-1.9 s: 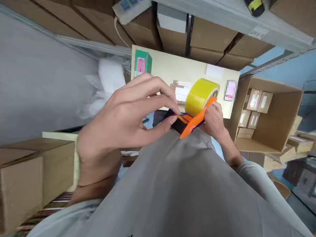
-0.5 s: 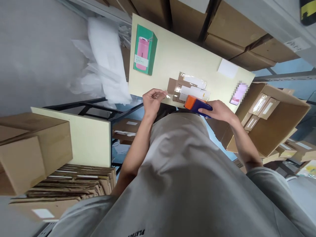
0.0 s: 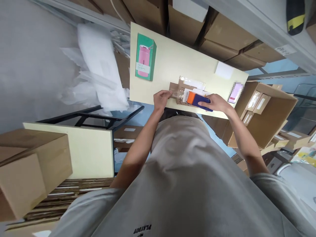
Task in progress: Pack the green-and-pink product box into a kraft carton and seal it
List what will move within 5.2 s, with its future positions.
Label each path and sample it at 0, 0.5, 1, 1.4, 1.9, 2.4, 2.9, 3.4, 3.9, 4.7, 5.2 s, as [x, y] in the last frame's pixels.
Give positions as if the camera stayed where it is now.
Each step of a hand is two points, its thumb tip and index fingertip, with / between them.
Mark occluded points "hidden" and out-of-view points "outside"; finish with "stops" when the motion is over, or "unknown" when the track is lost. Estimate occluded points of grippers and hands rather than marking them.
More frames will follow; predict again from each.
orange and blue tape dispenser: [199, 101] [200, 103] [200, 106] [232, 112] [225, 105] [224, 103] [224, 101] [219, 85] [216, 94] [220, 96] [220, 96]
small kraft carton: [187, 92] [187, 93] [188, 94] [193, 96] [194, 96] [195, 96] [196, 97] [196, 97] [196, 97] [196, 97] [193, 96]
right hand: [196, 104]/[205, 107] [194, 106]/[204, 109] [193, 111]/[203, 111] [225, 115]/[231, 116] [218, 108]/[221, 107] unknown

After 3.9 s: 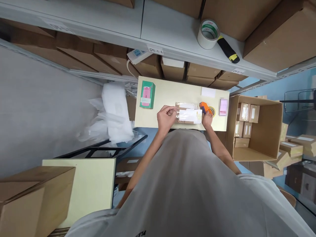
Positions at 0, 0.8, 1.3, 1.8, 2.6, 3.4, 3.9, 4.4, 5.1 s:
small kraft carton: [189, 115] [189, 115] [186, 114] [187, 114] [182, 105] [181, 102] [181, 108] [181, 104] [180, 104]
left hand: [175, 110]/[177, 109] [180, 108]/[181, 108] [184, 115]/[177, 114] [178, 113]/[173, 113] [173, 110]/[164, 107] [172, 109]/[167, 112] unknown
right hand: [203, 113]/[205, 110] [201, 112]/[201, 110] [192, 117]/[199, 115] [198, 115]/[199, 114] [191, 109]/[198, 111] [192, 114]/[195, 115] [198, 108]/[195, 111] [202, 103]/[196, 108] [193, 106]/[190, 107]

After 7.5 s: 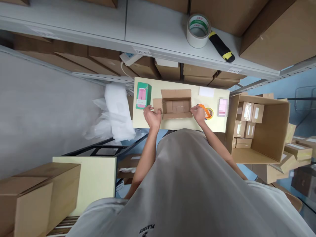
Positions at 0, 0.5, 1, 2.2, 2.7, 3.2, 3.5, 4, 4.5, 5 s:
small kraft carton: [176, 105] [179, 105] [179, 108] [98, 186] [99, 181] [97, 192] [99, 199] stops
white foam scrap: hidden hidden hidden hidden hidden hidden hidden hidden [126, 113] [81, 132]
left hand: [158, 110]/[151, 105] [165, 112]/[160, 109] [164, 118]/[160, 114] [82, 227]/[87, 219] [84, 214]/[87, 211] [58, 218]/[61, 215] [56, 179]/[62, 175] [81, 154]/[95, 153] [101, 152]/[111, 152] [50, 175]/[64, 168]

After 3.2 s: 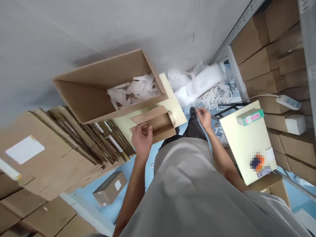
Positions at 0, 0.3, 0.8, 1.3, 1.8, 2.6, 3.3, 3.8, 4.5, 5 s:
small kraft carton: [154, 126] [149, 132] [149, 132] [149, 132] [149, 132] [161, 121] [154, 122] [156, 125] [155, 123] [154, 122]
white foam scrap: hidden hidden hidden [199, 92] [198, 88] [159, 121] [147, 124] [147, 124] [147, 124] hidden
white foam scrap: hidden hidden hidden hidden hidden hidden hidden hidden [119, 90] [144, 125]
left hand: [150, 127]/[147, 125] [188, 111]/[187, 110] [197, 106]/[194, 111] [194, 112]/[192, 116] [192, 106]/[192, 107] [143, 136]/[138, 130] [129, 133]/[123, 129] [131, 135]/[124, 132] stops
right hand: [196, 109]/[196, 110] [206, 95]/[206, 95] [201, 88]/[204, 84] [199, 86]/[199, 86] [200, 85]/[201, 87] [161, 126]/[156, 126] [115, 97]/[113, 95] [133, 103]/[117, 99] [117, 99]/[117, 96] [144, 135]/[146, 130]

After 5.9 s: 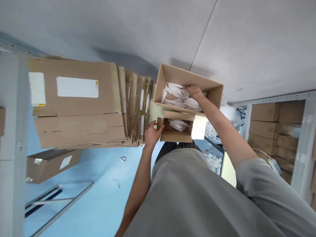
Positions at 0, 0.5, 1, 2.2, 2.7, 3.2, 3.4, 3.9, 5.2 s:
small kraft carton: [177, 126] [178, 125] [176, 125] [214, 158] [230, 182] [233, 187] [234, 184] [233, 185] [239, 192]
green-and-pink product box: [247, 163] [247, 163] [247, 163] [247, 163] [247, 163] [247, 163] [247, 163] [246, 163] [242, 195]
white foam scrap: [189, 91] [194, 88] [176, 128] hidden hidden hidden hidden hidden hidden
left hand: [162, 126]/[156, 121] [163, 126]/[157, 120] [160, 126]/[156, 120] [208, 142]/[208, 136] [231, 170]/[232, 166] [238, 176]/[238, 172] [237, 171]/[237, 167] [237, 165]/[238, 159] [237, 186]/[242, 186]
right hand: [189, 97]/[189, 91] [195, 99]/[195, 96] [183, 132]/[182, 129] [218, 172]/[216, 174] [229, 196]/[227, 196] [233, 199]/[230, 198] [233, 198]/[230, 197] [233, 199]/[231, 199] [236, 204]/[244, 200]

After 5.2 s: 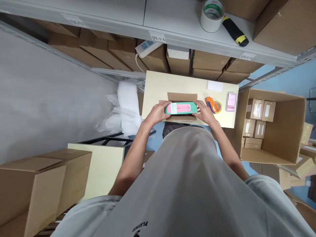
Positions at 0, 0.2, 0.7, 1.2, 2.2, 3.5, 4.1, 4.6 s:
small kraft carton: [181, 107] [181, 107] [181, 107] [184, 107] [108, 153] [74, 198] [70, 199] [70, 201]
green-and-pink product box: [181, 108] [182, 108] [185, 109] [184, 109] [116, 150] [82, 190] stops
white foam scrap: hidden hidden hidden hidden hidden hidden [61, 177] outside
left hand: [167, 115]/[173, 104] [168, 115]/[174, 103] [173, 114]/[179, 106] [171, 110]/[168, 105] [102, 169]/[105, 167] [74, 215]/[76, 214] [72, 211]/[69, 213] [71, 211]/[67, 211]
right hand: [194, 114]/[191, 102] [194, 115]/[191, 103] [196, 114]/[194, 105] [198, 110]/[199, 108] [127, 138]/[131, 137] [21, 200]/[37, 191] [64, 176]/[67, 174] outside/[5, 231]

